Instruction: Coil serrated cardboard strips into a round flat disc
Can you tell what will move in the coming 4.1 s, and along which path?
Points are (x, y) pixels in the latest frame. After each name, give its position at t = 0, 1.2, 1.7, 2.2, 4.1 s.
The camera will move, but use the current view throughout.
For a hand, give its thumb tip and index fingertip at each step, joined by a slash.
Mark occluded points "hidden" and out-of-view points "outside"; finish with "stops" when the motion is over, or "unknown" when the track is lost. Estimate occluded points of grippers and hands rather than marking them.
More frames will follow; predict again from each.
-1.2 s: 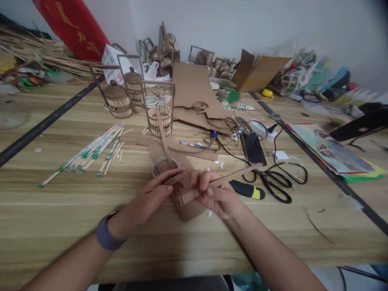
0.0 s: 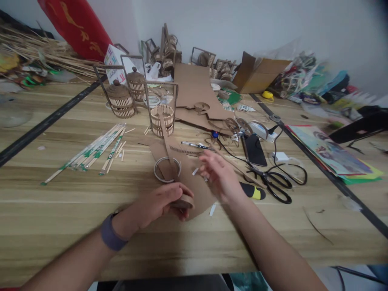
coiled cardboard disc: (182, 202) (174, 184) (175, 187) (176, 186) (169, 195)
serrated cardboard strip: (233, 168) (197, 154) stops
serrated cardboard strip: (166, 139) (228, 158) (226, 158) (228, 158) (211, 177)
left hand: (184, 189)/(192, 198) (179, 184)/(185, 180) (185, 193)/(185, 179) (185, 193)/(185, 180) (179, 204)/(174, 187)
right hand: (208, 157)/(204, 153) (195, 172)/(202, 171) (189, 180)/(197, 177) (187, 181)/(195, 178) (182, 195)/(176, 196)

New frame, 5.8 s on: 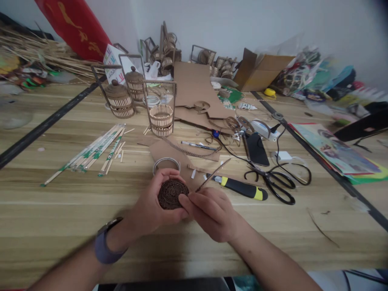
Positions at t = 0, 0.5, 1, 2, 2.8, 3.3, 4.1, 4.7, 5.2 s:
coiled cardboard disc: (173, 194) (173, 200) (173, 197) (171, 200) (173, 195) (174, 192) (157, 169) (172, 209) (173, 214)
serrated cardboard strip: (209, 178) (199, 180) (196, 181) (195, 180) (198, 180) (195, 179) (170, 155) (199, 217) (199, 228)
white tape roll: (167, 168) (167, 168) (167, 168) (167, 168) (167, 168) (167, 168) (167, 168) (174, 175) (179, 177)
left hand: (191, 214)/(178, 176) (180, 225)/(182, 178) (184, 222)/(181, 179) (177, 225)/(181, 179) (184, 215)/(182, 172) (182, 209)/(182, 177) (170, 178)/(165, 160) (174, 233)/(185, 203) (172, 238)/(186, 209)
right hand: (188, 206)/(177, 200) (185, 202)/(183, 202) (186, 203)/(180, 202) (186, 196)/(183, 194) (188, 194)/(185, 191) (182, 207)/(171, 201) (174, 184)/(164, 174) (189, 183)/(180, 181) (198, 171)/(194, 155)

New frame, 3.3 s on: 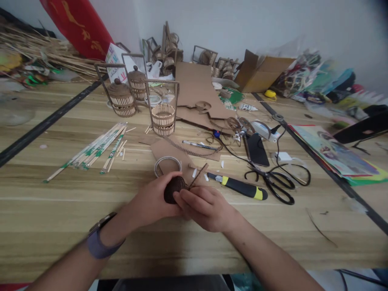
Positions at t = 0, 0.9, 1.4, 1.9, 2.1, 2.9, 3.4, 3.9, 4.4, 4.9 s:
coiled cardboard disc: (175, 190) (160, 167) (173, 207) (174, 212) (174, 215) (172, 197) (175, 204) (176, 207) (176, 206) (173, 195)
serrated cardboard strip: (197, 177) (172, 153) (200, 215) (200, 226) (203, 232) (197, 199) (200, 211) (200, 215) (201, 213) (197, 198)
white tape roll: (168, 168) (168, 168) (176, 173) (181, 176) (183, 178) (172, 164) (175, 170) (176, 173) (175, 171) (168, 163)
small white tape piece: hidden hidden hidden hidden hidden (194, 164) hidden hidden hidden (221, 154)
left hand: (183, 207)/(183, 176) (172, 176)/(167, 158) (175, 230)/(186, 201) (174, 236)/(187, 207) (173, 241)/(188, 210) (174, 211)/(182, 187) (173, 218)/(184, 193) (174, 221)/(186, 196) (174, 219)/(186, 196) (175, 206)/(180, 184)
right hand: (184, 205)/(173, 199) (175, 182)/(166, 172) (190, 182)/(181, 179) (199, 170)/(196, 154) (199, 167)/(196, 155) (205, 163)/(208, 152) (208, 163)/(206, 151) (199, 171)/(187, 162) (200, 170)/(199, 159) (224, 151)/(233, 144)

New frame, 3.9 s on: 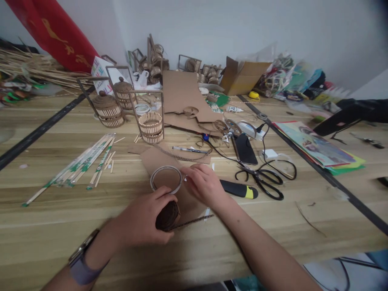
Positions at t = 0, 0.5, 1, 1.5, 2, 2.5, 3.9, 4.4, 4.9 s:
coiled cardboard disc: (168, 216) (168, 215) (165, 204) (168, 198) (171, 200) (171, 197) (171, 200) (171, 202) (174, 208)
serrated cardboard strip: (193, 221) (193, 219) (189, 204) (190, 205) (194, 211) (193, 201) (195, 209) (195, 215) (202, 231)
white tape roll: (166, 180) (165, 179) (158, 171) (155, 173) stops
small white tape piece: hidden hidden (209, 157) (190, 177) (183, 189) (180, 195) (177, 192) (178, 195) (181, 212)
left hand: (166, 232)/(178, 203) (167, 229)/(177, 203) (167, 215)/(171, 192) (172, 205)/(173, 182) (177, 209)/(177, 187) (176, 206)/(174, 185) (177, 210)/(176, 187) (179, 215)/(178, 190) (178, 214)/(181, 192)
right hand: (188, 176)/(175, 168) (190, 175)/(188, 164) (210, 154)/(219, 147) (195, 177)/(192, 161) (188, 187)/(182, 170) (181, 194)/(180, 174) (175, 202)/(180, 163) (177, 206)/(184, 161) (177, 206)/(175, 172)

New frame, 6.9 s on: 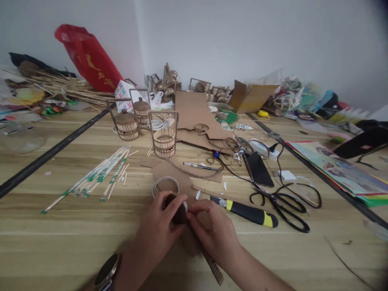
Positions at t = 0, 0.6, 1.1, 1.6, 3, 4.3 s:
serrated cardboard strip: (209, 259) (206, 257) (204, 257) (203, 257) (205, 257) (209, 242)
right hand: (194, 212)/(190, 213) (194, 211)/(189, 211) (193, 213)/(185, 210) (192, 213)/(186, 210) (193, 214)/(187, 212) (216, 187)/(214, 183)

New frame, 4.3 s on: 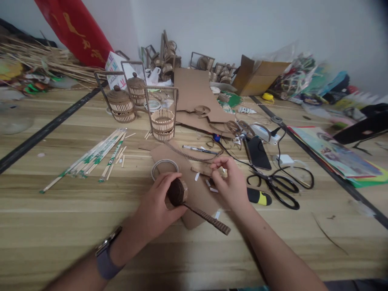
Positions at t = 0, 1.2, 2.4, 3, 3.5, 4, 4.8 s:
coiled cardboard disc: (178, 192) (179, 194) (185, 198) (183, 199) (180, 200) (166, 178) (171, 204)
serrated cardboard strip: (207, 217) (198, 193) (196, 179) (189, 189) (187, 190) (172, 176) (185, 206)
white tape roll: (165, 171) (165, 171) (165, 171) (165, 171) (165, 171) (165, 171) (176, 174)
left hand: (177, 202)/(182, 177) (183, 203)/(185, 178) (186, 210)/(192, 179) (197, 213)/(191, 182) (193, 214)/(189, 183) (177, 185)/(167, 165) (181, 228)/(181, 198)
right hand: (216, 169)/(214, 165) (208, 183)/(211, 185) (196, 179)/(200, 178) (194, 190)/(193, 191) (193, 193)/(192, 194) (188, 188)/(179, 186) (205, 185)/(198, 187)

